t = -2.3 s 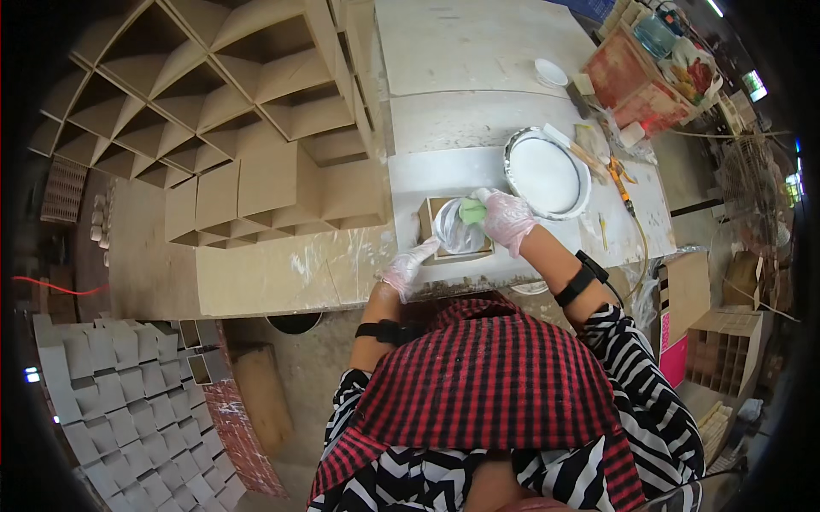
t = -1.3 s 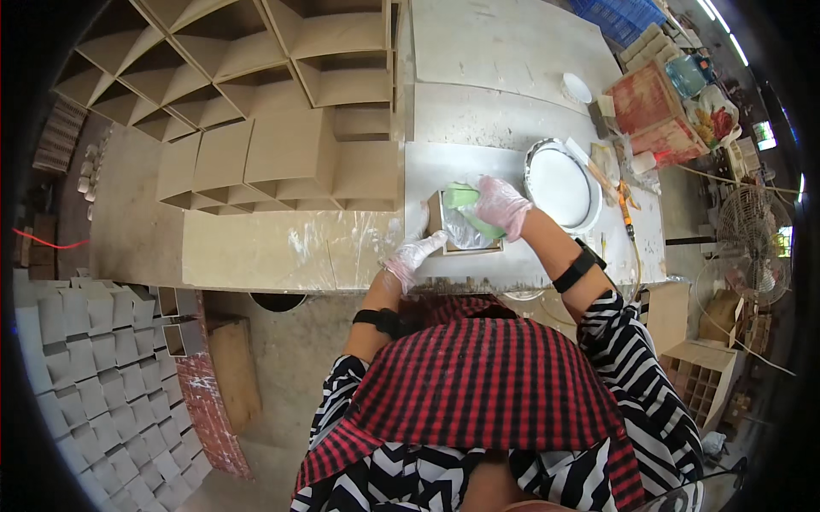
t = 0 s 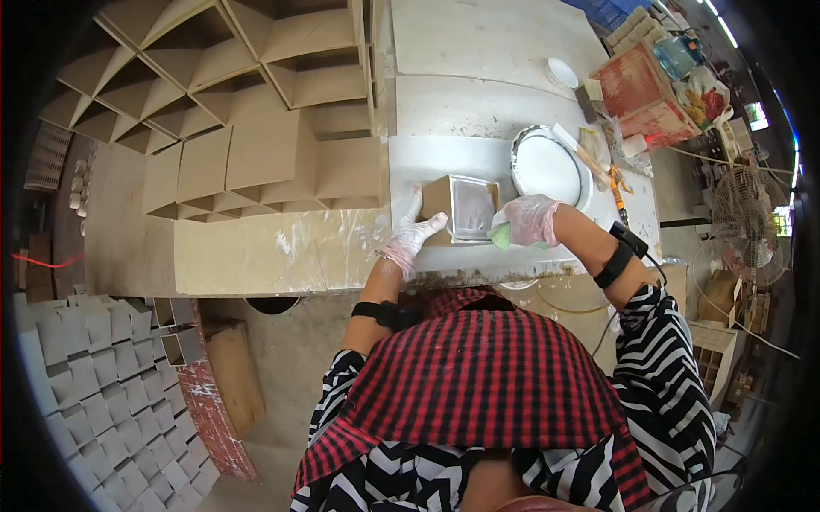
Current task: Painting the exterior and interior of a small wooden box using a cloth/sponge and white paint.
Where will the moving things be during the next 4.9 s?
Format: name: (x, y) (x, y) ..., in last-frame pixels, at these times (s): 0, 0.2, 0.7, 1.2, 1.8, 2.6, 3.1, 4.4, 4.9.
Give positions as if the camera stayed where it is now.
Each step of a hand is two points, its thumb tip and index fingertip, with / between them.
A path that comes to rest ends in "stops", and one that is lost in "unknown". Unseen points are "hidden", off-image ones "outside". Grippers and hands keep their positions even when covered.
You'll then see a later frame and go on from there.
small wooden box: (460, 211) (462, 205) (459, 219) (460, 221) (460, 223) (462, 226) (448, 235) (434, 209) (437, 215)
green cloth: (502, 236) (480, 231) (512, 240) (499, 222) (502, 238) (499, 259) (494, 261) (512, 203) (480, 216)
left hand: (445, 215)/(420, 190) (449, 216)/(426, 189) (446, 211)/(443, 202) (448, 198)/(438, 204) (448, 199)/(442, 203) (458, 206)/(450, 209) (422, 207)/(425, 212) (467, 237)/(454, 233) (446, 264)/(426, 242)
right hand: (520, 233)/(508, 230) (495, 235)/(469, 218) (528, 240)/(522, 234) (507, 220)/(499, 214) (508, 253)/(502, 240) (498, 268)/(495, 263) (489, 260)/(486, 260) (505, 196)/(501, 179) (481, 218)/(473, 203)

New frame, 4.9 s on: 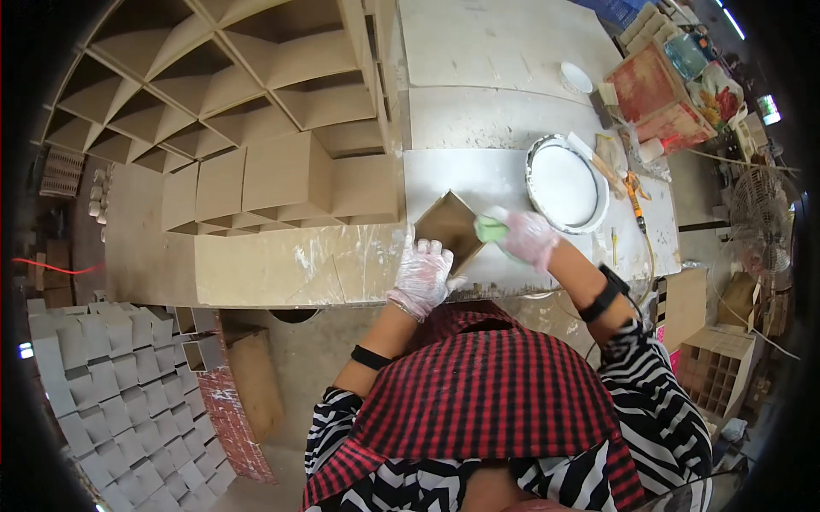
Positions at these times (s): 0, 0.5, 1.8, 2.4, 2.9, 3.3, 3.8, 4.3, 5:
small wooden box: (450, 230) (453, 231) (453, 224) (451, 246) (448, 237) (444, 231) (445, 221) (463, 219) (453, 214)
green cloth: (492, 230) (493, 239) (459, 262) (426, 230) (448, 192) (494, 230) (544, 201) (545, 200) (551, 192)
left hand: (460, 279)/(439, 257) (448, 277)/(429, 242) (469, 268)/(406, 222) (457, 256)/(421, 223) (471, 275)/(406, 222) (457, 276)/(400, 225) (482, 244)/(459, 218) (468, 226)/(469, 213) (444, 245)/(445, 233)
right hand: (493, 233)/(485, 218) (485, 255)/(476, 240) (468, 265)/(454, 250) (434, 216)/(424, 213) (449, 188)/(448, 187) (496, 231)/(490, 218) (547, 185)/(530, 185) (556, 183)/(536, 178) (562, 187)/(542, 174)

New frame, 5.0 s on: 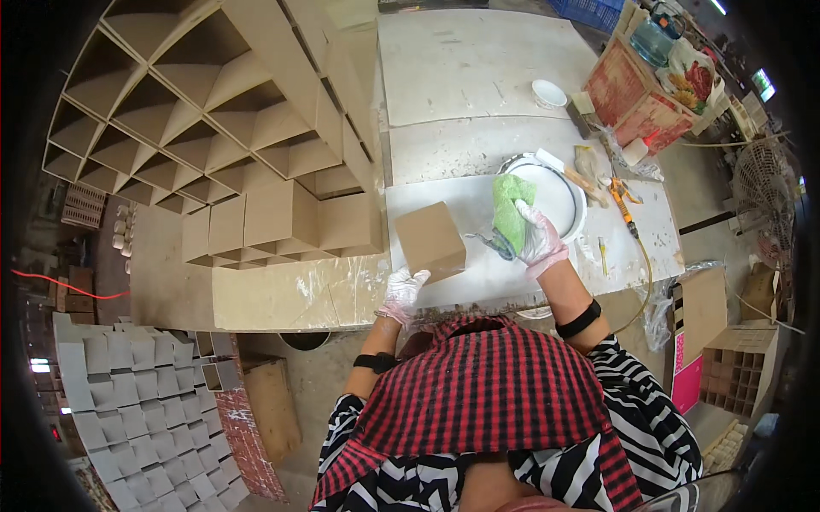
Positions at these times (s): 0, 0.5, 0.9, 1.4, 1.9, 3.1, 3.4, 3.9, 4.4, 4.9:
green cloth: (511, 210) (496, 213) (491, 208) (482, 220) (467, 236) (456, 247) (459, 244) (466, 243) (474, 228) (542, 219)
small gray rag: (497, 244) (488, 263) (468, 256) (456, 262) hidden hidden hidden hidden hidden (401, 269)
left hand: (425, 272)/(426, 260) (435, 282)/(425, 248) (457, 271)/(458, 251) (452, 265)/(452, 244) (440, 262)/(446, 254) (411, 262)/(414, 252) (410, 266)/(414, 253) (424, 261)/(419, 238) (465, 278)/(459, 240) (395, 269)/(397, 259)
right hand: (520, 203)/(501, 193) (516, 202)/(488, 197) (504, 195)/(482, 183) (488, 210)/(474, 191) (465, 236)/(463, 198) (447, 268)/(454, 218) (447, 273)/(453, 216) (457, 252)/(458, 212) (467, 222)/(462, 200) (531, 216)/(538, 200)

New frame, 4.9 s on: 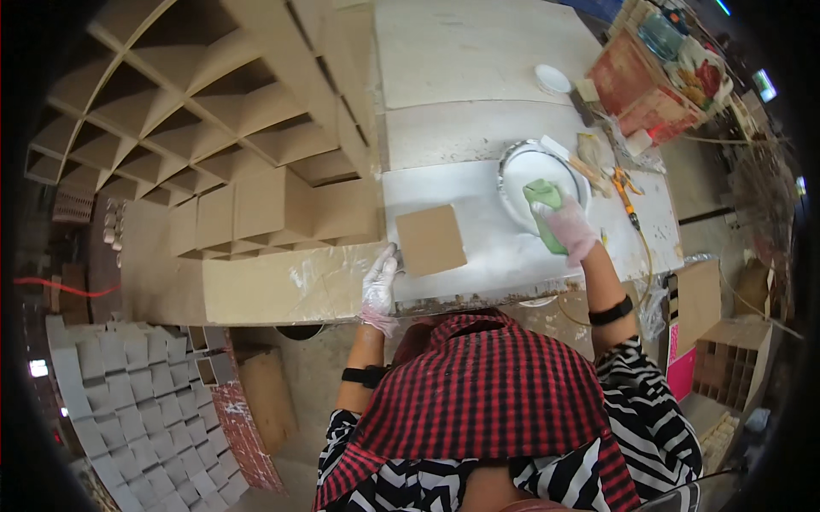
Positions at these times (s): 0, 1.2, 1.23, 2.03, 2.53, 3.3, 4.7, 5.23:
small wooden box: (430, 241) (456, 233) (455, 233) (438, 242) (435, 249) (439, 243) stops
green cloth: (545, 209) (541, 206) (527, 212) (443, 206) (434, 211) (474, 290) (436, 238) (477, 181)
left hand: (391, 258)/(394, 248) (446, 269)/(441, 252) (446, 268)/(441, 252) (450, 268)/(447, 252) (448, 273)/(446, 259) (449, 272)/(450, 256) (437, 271)/(440, 262) (401, 235)/(430, 236)
right hand: (534, 206)/(541, 189) (534, 198)/(526, 187) (522, 212)/(512, 200) (442, 217)/(433, 201) (434, 220)/(424, 202) (473, 284)/(466, 274) (442, 225)/(428, 218) (470, 179)/(466, 167)

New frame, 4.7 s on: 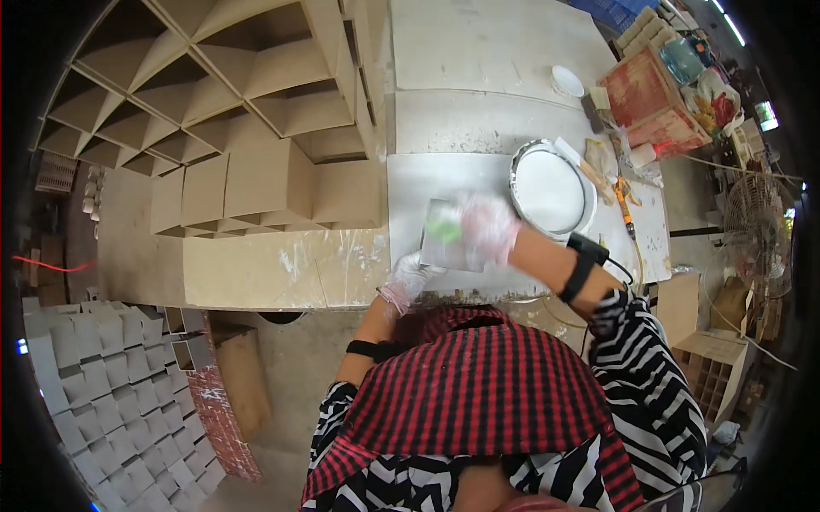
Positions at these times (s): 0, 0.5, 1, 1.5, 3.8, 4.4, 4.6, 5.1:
small wooden box: (454, 241) (450, 237) (458, 223) (446, 236) (439, 234) (443, 248) (440, 248) (454, 226)
green cloth: (443, 229) (492, 174) (511, 194) (458, 203) (436, 274) (421, 217) (466, 172) (519, 203)
left hand: (438, 263)/(442, 253) (406, 223)/(435, 226) (460, 250)/(463, 234) (447, 269)/(448, 254) (440, 270)/(439, 256) (444, 287)/(440, 267) (421, 274)/(433, 258) (398, 199)/(448, 202)
right hand: (451, 216)/(436, 207) (486, 172)/(482, 158) (502, 200)/(499, 180) (460, 220)/(450, 201) (452, 269)/(435, 253) (422, 215)/(417, 211) (458, 176)/(466, 164) (509, 198)/(507, 180)

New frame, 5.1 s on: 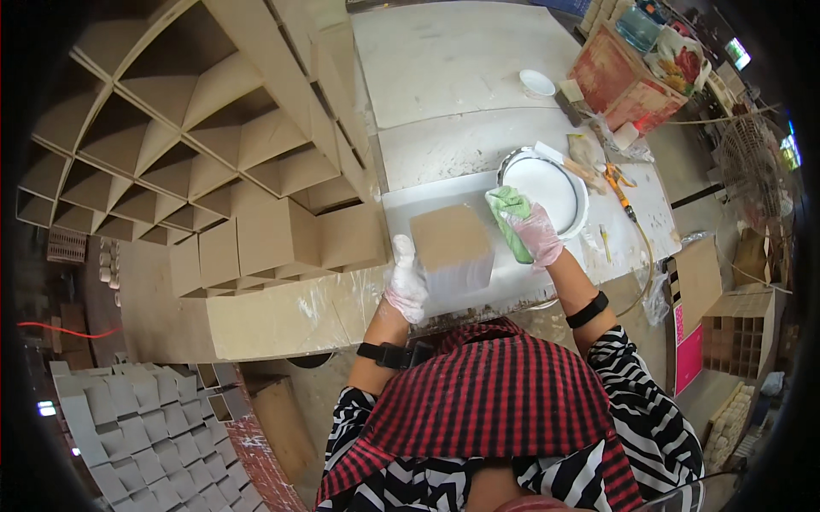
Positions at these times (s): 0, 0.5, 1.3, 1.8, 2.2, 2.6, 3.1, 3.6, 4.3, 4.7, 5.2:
small wooden box: (452, 250) (445, 250) (434, 240) (434, 225) (440, 235) (444, 243) (452, 256) (454, 258) (455, 250) (452, 256) (448, 254)
green cloth: (510, 215) (468, 280) (465, 267) (486, 214) (492, 214) (456, 218) (443, 241) (454, 177) (428, 287) (413, 199) (451, 184)
left hand: (395, 235)/(443, 228) (394, 231)/(447, 222) (363, 221)/(431, 213) (373, 217)/(420, 199) (379, 221)/(422, 207) (386, 217)/(440, 206) (395, 223)/(443, 213) (401, 234)/(440, 222) (413, 239)/(435, 233) (396, 234)/(444, 224) (405, 239)/(430, 225)
right hand: (499, 213)/(494, 196) (479, 272)/(458, 259) (475, 252)/(446, 249) (483, 227)/(467, 208) (487, 229)/(476, 209) (467, 222)/(449, 202) (445, 239)/(420, 229) (437, 183)/(433, 166) (438, 267)/(420, 267) (425, 205)/(409, 188) (450, 188)/(450, 173)

